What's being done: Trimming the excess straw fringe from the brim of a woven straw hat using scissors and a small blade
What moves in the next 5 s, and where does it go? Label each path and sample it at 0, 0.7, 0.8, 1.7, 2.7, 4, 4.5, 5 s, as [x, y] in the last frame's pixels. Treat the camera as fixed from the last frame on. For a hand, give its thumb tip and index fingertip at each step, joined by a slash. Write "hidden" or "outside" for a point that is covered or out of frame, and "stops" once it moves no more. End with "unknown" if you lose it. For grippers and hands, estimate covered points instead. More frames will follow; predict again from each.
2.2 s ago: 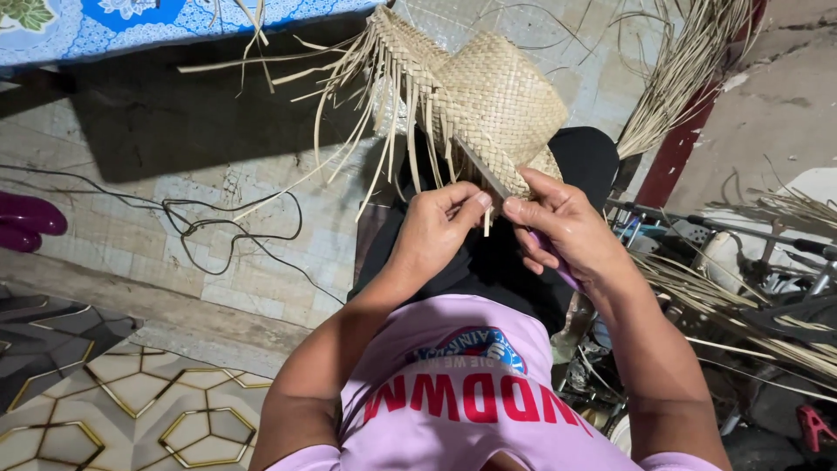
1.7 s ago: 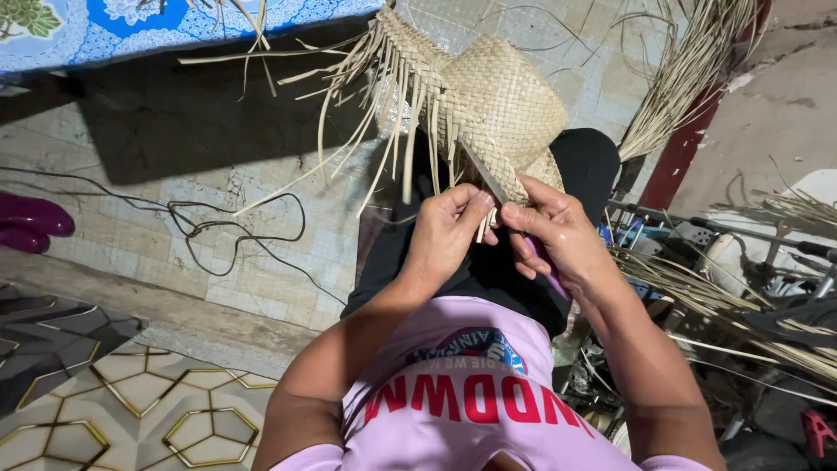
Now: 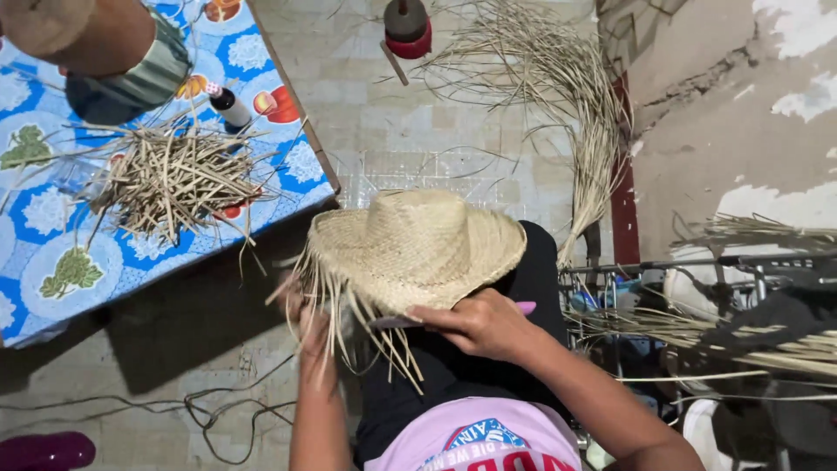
woven straw hat: [416, 249] [419, 218] [420, 213] [386, 285] [394, 294] [384, 300] [385, 297] [403, 295]
knife with purple handle: [447, 317] [480, 318] [487, 322] [489, 365] [490, 345] [471, 318] [454, 332] [453, 376]
left hand: [276, 274]/[316, 313] [297, 283]/[341, 295] [306, 294]/[346, 302] [275, 315]/[300, 298] [361, 354]/[363, 339] [374, 340]/[372, 330] [374, 369]/[374, 365] [379, 375]/[384, 380]
right hand: [438, 328]/[415, 310] [466, 331]/[444, 321] [473, 336]/[450, 325] [491, 390]/[466, 341] [488, 369]/[473, 331] [475, 345]/[471, 330] [446, 338]/[445, 316] [444, 383]/[445, 378]

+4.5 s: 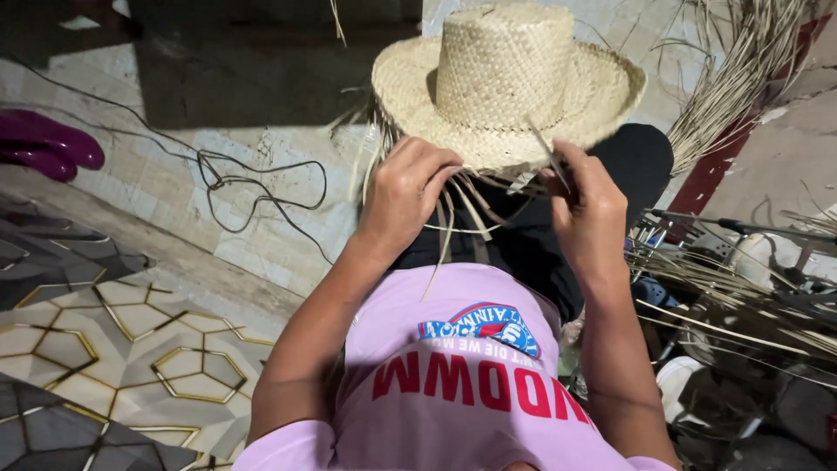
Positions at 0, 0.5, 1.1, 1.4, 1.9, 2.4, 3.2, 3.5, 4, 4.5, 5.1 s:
woven straw hat: [507, 89] [519, 105] [522, 106] [521, 104] [528, 94] [517, 92] [525, 94] [520, 98] [517, 97] [526, 101] [508, 102]
knife with purple handle: [557, 167] [516, 226] [515, 200] [503, 179] [527, 190] [541, 178] [513, 137] [497, 148] [483, 164] [454, 183] [455, 188]
left hand: [457, 165]/[460, 161] [461, 173]/[461, 183] [472, 174]/[475, 173] [471, 177]/[473, 176] [456, 171]/[456, 159] [470, 142]/[471, 130] [490, 154]/[459, 120] [476, 147]/[464, 115] [467, 163]/[458, 145] [406, 172]/[406, 166] [424, 184]/[424, 173]
right hand: [542, 172]/[559, 143] [502, 229]/[507, 223] [522, 209]/[502, 221] [516, 191]/[489, 170] [534, 181]/[514, 158] [553, 164]/[532, 142] [497, 152]/[508, 98] [498, 162]/[492, 129] [489, 161]/[480, 152] [448, 199]/[445, 161] [450, 206]/[448, 171]

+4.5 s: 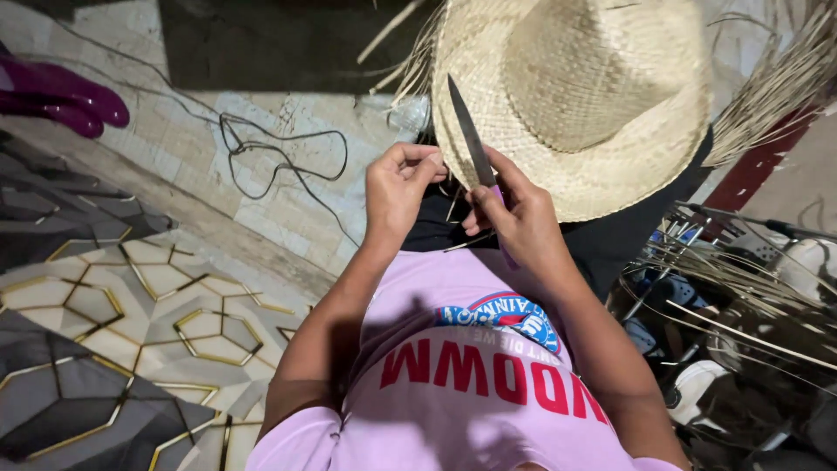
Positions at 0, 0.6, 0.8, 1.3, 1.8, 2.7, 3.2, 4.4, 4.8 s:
woven straw hat: [575, 92] [555, 90] [576, 92] [567, 93] [561, 100] [552, 93] stops
knife with purple handle: [487, 177] [487, 182] [496, 182] [511, 189] [493, 203] [484, 196] [482, 196] [492, 220] [487, 222]
left hand: [435, 160]/[435, 153] [453, 173]/[453, 161] [447, 174]/[447, 164] [456, 178]/[456, 170] [455, 180]/[456, 174] [457, 190]/[460, 188] [458, 191]/[457, 193] [458, 216]/[457, 215] [455, 218]/[453, 217]
right hand: [478, 194]/[479, 152] [479, 201]/[481, 163] [491, 201]/[493, 168] [504, 202]/[507, 175] [493, 214]/[492, 188] [487, 220]/[480, 193] [499, 221]/[482, 192] [517, 263]/[502, 211] [516, 264]/[502, 216]

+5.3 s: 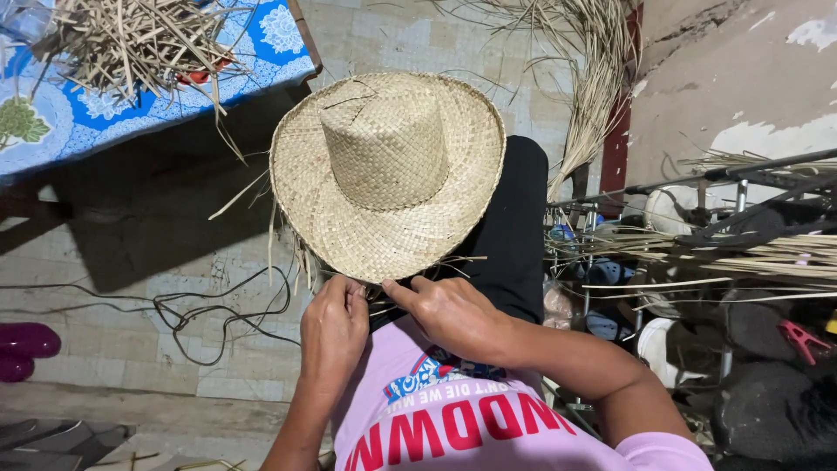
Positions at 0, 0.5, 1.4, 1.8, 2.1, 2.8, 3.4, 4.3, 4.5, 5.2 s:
woven straw hat: [387, 170] [386, 170] [393, 171] [393, 165] [392, 173] [388, 180] [387, 175] [438, 115] [447, 131] [413, 149]
knife with purple handle: hidden hidden hidden hidden [388, 286] [388, 284] [414, 260] [473, 193] [484, 207] [483, 191]
left hand: [356, 297]/[354, 298] [361, 300]/[359, 302] [365, 300]/[364, 305] [358, 293]/[359, 294] [351, 288]/[350, 288] [348, 282]/[348, 282] [351, 275]/[348, 251] [410, 192]/[413, 183] [421, 196]/[425, 194] [390, 212]/[390, 211]
right hand: [420, 312]/[391, 279] [405, 304]/[375, 279] [424, 309]/[393, 289] [394, 305]/[369, 278] [419, 305]/[391, 283] [417, 295]/[391, 278] [411, 278]/[412, 254] [471, 204]/[476, 192] [478, 216]/[484, 205] [477, 210]/[482, 184]

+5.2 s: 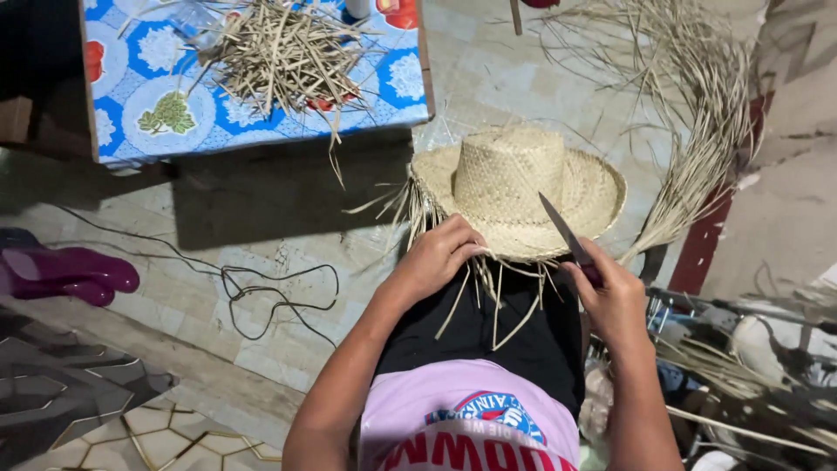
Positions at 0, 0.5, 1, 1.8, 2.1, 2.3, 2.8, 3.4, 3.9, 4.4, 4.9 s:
woven straw hat: [517, 192] [455, 188] [437, 185] [425, 172] [415, 172] [401, 172] [383, 171] [378, 179] [376, 167] stops
knife with purple handle: [577, 249] [533, 227] [510, 225] [465, 181] [475, 150] [466, 127] [454, 121] [453, 133] [450, 149] [450, 156] [453, 159]
left hand: [480, 249]/[478, 247] [444, 213]/[446, 209] [433, 176]/[440, 172] [439, 178]/[426, 158] [433, 183]/[415, 165] [425, 159]/[411, 144] [410, 150]/[404, 137] [423, 174]/[431, 154] [421, 171]/[430, 144] [423, 160]/[426, 146] [426, 167]/[426, 150]
right hand: [565, 265]/[578, 241] [521, 251]/[537, 241] [494, 244]/[511, 238] [450, 204]/[454, 197] [461, 178]/[463, 174] [448, 153]/[454, 152] [431, 144]/[439, 140] [431, 155]/[441, 154] [453, 150]/[459, 151] [456, 153]/[457, 152] [460, 158]/[464, 159]

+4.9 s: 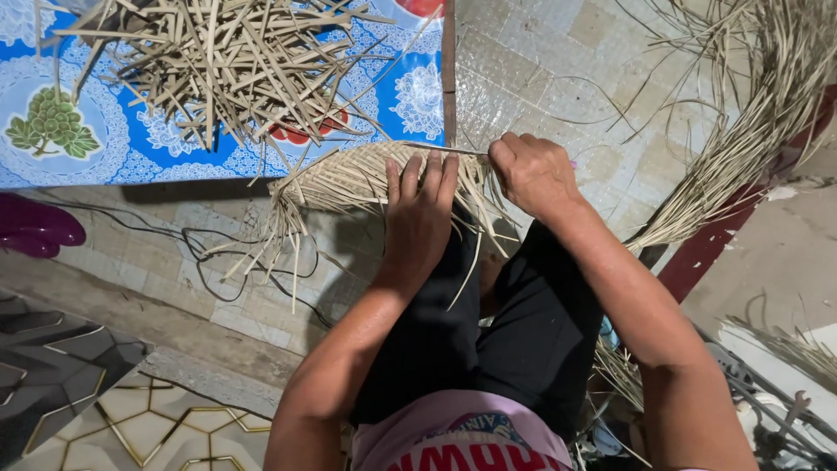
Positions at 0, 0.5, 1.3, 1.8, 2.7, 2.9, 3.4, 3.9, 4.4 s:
knife with purple handle: [487, 153] [487, 152] [490, 150] [493, 152] [514, 144] [486, 131] [478, 151] [475, 155] [478, 162]
right hand: [496, 155]/[501, 155] [493, 153]/[504, 155] [500, 161]/[502, 159] [506, 157]/[502, 160] [508, 158]/[521, 161] [469, 155]/[489, 154] [479, 158]/[487, 160] [473, 162]/[483, 163] [475, 166]/[485, 168]

